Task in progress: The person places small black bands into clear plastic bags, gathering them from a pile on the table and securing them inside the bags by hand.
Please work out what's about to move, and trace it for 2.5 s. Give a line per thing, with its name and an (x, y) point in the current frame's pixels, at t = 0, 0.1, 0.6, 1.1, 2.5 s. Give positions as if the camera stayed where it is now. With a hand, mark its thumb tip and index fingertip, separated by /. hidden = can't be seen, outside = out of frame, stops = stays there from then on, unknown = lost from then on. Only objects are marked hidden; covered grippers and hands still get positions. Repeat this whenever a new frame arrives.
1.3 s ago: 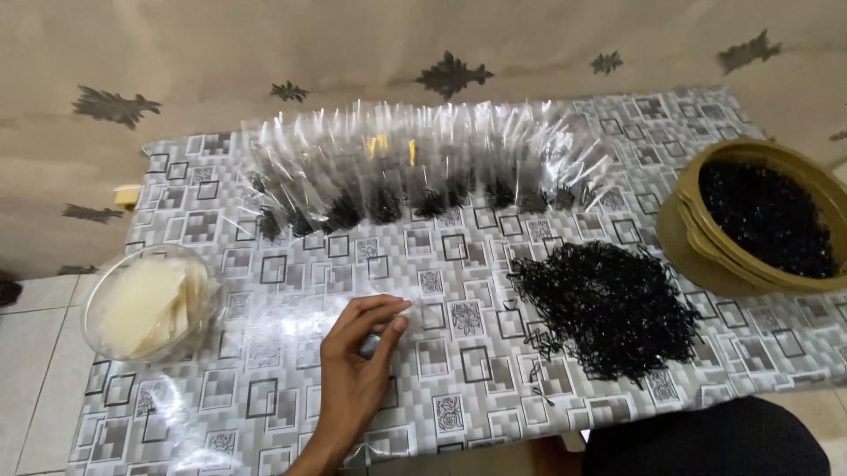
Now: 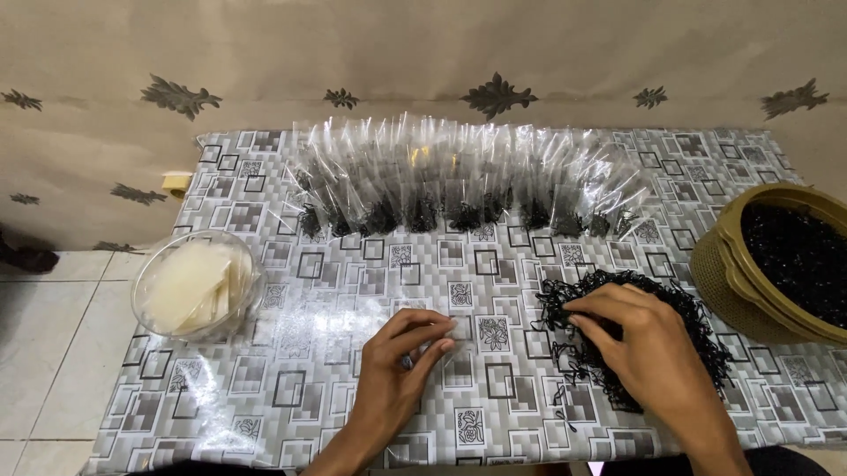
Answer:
small clear plastic bag: (449, 333) (452, 334) (465, 353) (465, 350) (448, 327)
pinch of small black bands: hidden (546, 318) (494, 353) (488, 348) (461, 323)
left hand: (449, 346)/(457, 326) (450, 350)/(458, 328) (465, 367)/(478, 341) (464, 364)/(476, 336) (446, 333)/(458, 317)
right hand: (572, 332)/(564, 306) (560, 334)/(550, 311) (507, 365)/(494, 342) (505, 376)/(494, 352) (476, 361)/(467, 319)

